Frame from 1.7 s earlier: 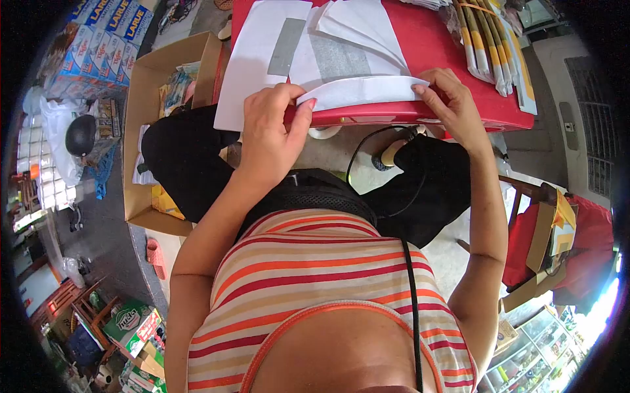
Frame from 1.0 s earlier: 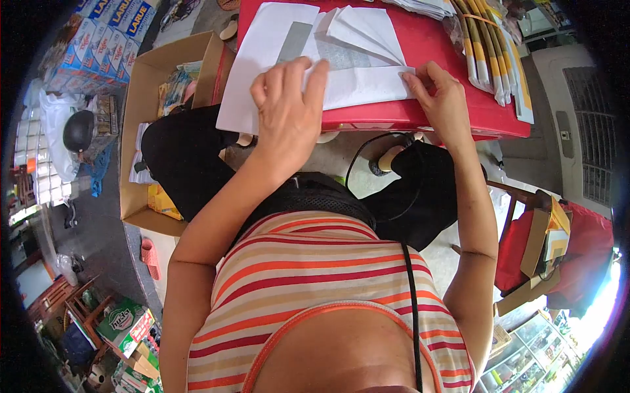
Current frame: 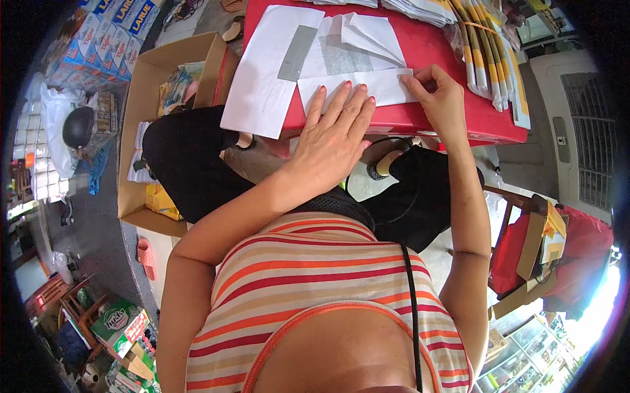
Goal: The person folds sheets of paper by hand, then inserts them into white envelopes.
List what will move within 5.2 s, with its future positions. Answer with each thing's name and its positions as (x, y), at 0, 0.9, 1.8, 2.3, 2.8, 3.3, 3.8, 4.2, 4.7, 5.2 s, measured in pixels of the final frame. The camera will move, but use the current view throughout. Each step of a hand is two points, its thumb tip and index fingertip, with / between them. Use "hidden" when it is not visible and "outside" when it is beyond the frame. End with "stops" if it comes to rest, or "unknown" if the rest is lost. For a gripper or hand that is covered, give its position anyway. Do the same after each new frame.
white paper sheets with silver square: (354, 65) (354, 62) (360, 57) (363, 60) (365, 62) (372, 62) (383, 64) (383, 63) (386, 65) (389, 75)
left hand: (366, 144)/(372, 101) (360, 149)/(370, 103) (367, 95)/(371, 69) (370, 100)/(374, 82) (389, 94)/(407, 71) (400, 93)/(394, 64) (408, 97)/(391, 55) (410, 97)/(387, 52) (411, 101)/(383, 48) (390, 79)/(373, 52)
right hand: (405, 78)/(414, 79) (374, 130)/(372, 101) (373, 40)/(400, 22) (392, 33)/(395, 29) (399, 31)/(399, 25) (418, 41)/(414, 35) (430, 44)/(428, 42) (425, 40)/(424, 41) (431, 44)/(430, 44) (427, 75)/(424, 62)

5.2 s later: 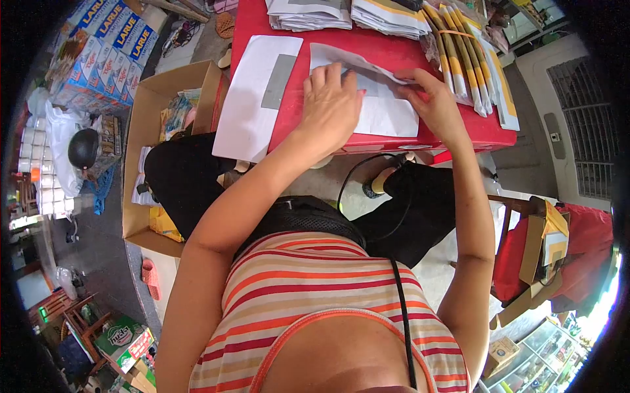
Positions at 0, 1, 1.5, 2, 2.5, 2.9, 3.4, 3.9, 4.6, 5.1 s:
white paper sheets with silver square: (366, 94) (361, 100) (364, 100) (363, 98) (359, 106) (351, 111) (351, 110) outside (322, 18) hidden
left hand: (367, 99)/(350, 74) (328, 95)/(331, 82) (334, 100)/(349, 76) (323, 93)/(321, 75) (337, 83)/(329, 62) (328, 95)/(326, 72) (321, 120)/(334, 101) outside outside unknown
right hand: (403, 90)/(400, 77) (407, 99)/(402, 89) (414, 91)/(391, 72) (421, 93)/(401, 74) (408, 95)/(395, 76) (393, 110)/(389, 86) (392, 109)/(391, 86) outside outside unknown

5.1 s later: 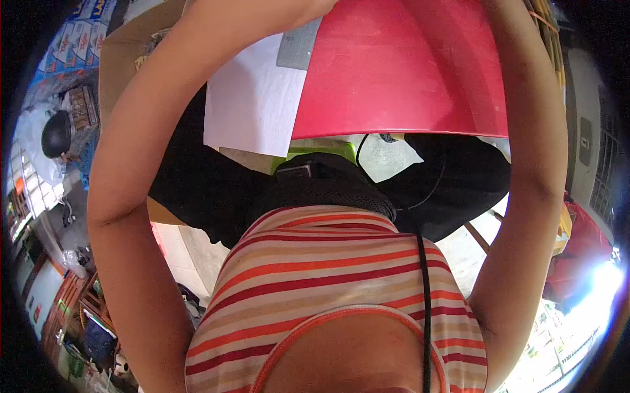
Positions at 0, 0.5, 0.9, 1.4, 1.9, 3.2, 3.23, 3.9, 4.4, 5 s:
white paper sheets with silver square: hidden hidden hidden hidden hidden (324, 49) (322, 48) (325, 49) (337, 47) (342, 42)
long folded stack of white and silver paper: (260, 79) (260, 79) (260, 79) (260, 79) (260, 79) (285, 49) (284, 49) (283, 50) (299, 53) (300, 49)

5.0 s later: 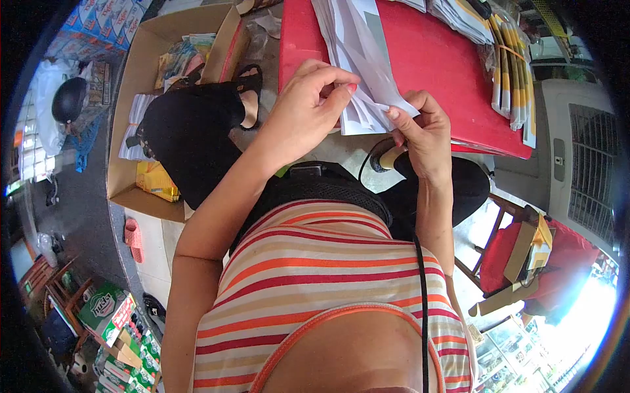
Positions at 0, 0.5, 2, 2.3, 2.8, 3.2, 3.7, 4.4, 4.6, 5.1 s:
white paper sheets with silver square: (374, 54) (373, 57) (368, 73) (367, 69) (404, 77) (401, 72) (399, 67) (393, 68) (399, 73) (401, 64)
long folded stack of white and silver paper: (346, 54) (347, 53) (347, 83) (343, 72) (345, 71) (344, 45) (344, 42) (306, 46) stops
left hand: (348, 88)/(353, 79) (362, 96)/(362, 86) (342, 87)/(334, 54) (343, 86)/(331, 52) (336, 82)/(331, 41) (387, 127)/(390, 92) (367, 137)/(388, 93) (337, 141)/(359, 112) (353, 143)/(367, 121) (361, 92)/(356, 73)
right hand: (388, 108)/(399, 112) (385, 108)/(396, 110) (370, 125)/(368, 112) (371, 120)/(377, 116) (429, 101)/(432, 90) (416, 133)/(418, 109) (424, 140)/(424, 126) (439, 136)/(437, 126) (445, 137)/(443, 124) (446, 108)/(443, 103)

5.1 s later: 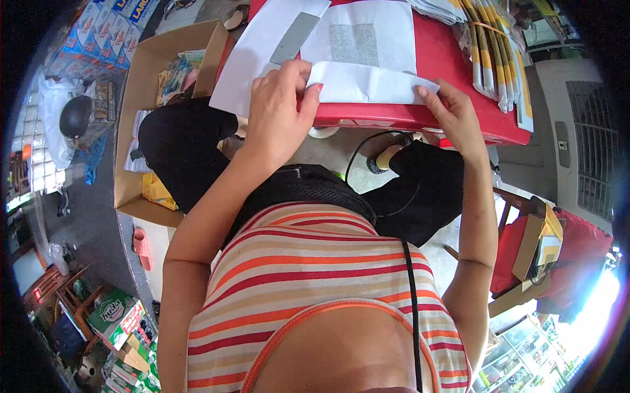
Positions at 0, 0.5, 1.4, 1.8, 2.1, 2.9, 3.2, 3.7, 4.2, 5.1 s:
white paper sheets with silver square: (358, 55) (359, 52) (357, 49) (358, 52) (360, 50) (363, 50) (369, 55) (376, 64) stops
left hand: (319, 88)/(311, 71) (372, 133)/(380, 95) (364, 139)/(376, 96) (349, 144)/(356, 95) (394, 135)/(392, 82) (388, 107)/(374, 66) (392, 115)/(381, 74) (391, 90)/(391, 67) (388, 92)/(409, 68) (401, 86)/(383, 52)
right hand: (416, 93)/(415, 89) (409, 80)/(420, 86) (402, 87)/(414, 67) (400, 121)/(403, 88) (404, 117)/(409, 91) (387, 24)/(392, 20) (401, 32)/(403, 26) (412, 37)/(412, 30) (418, 32)/(414, 25) (426, 40)/(423, 39)

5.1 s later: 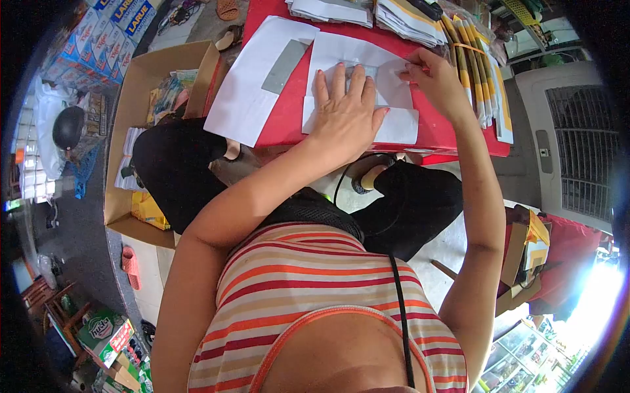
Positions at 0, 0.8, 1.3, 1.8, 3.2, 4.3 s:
white paper sheets with silver square: (361, 90) (360, 102) (360, 102) (362, 103) (353, 100) outside
left hand: (384, 110)/(368, 78) (366, 104)/(371, 78) (362, 102)/(363, 74) (367, 104)/(357, 88) (321, 83)/(312, 40) unknown
right hand: (407, 65)/(405, 63) (404, 107)/(397, 94) (404, 109)/(398, 99) (399, 109)/(402, 100) (391, 91)/(389, 66) outside

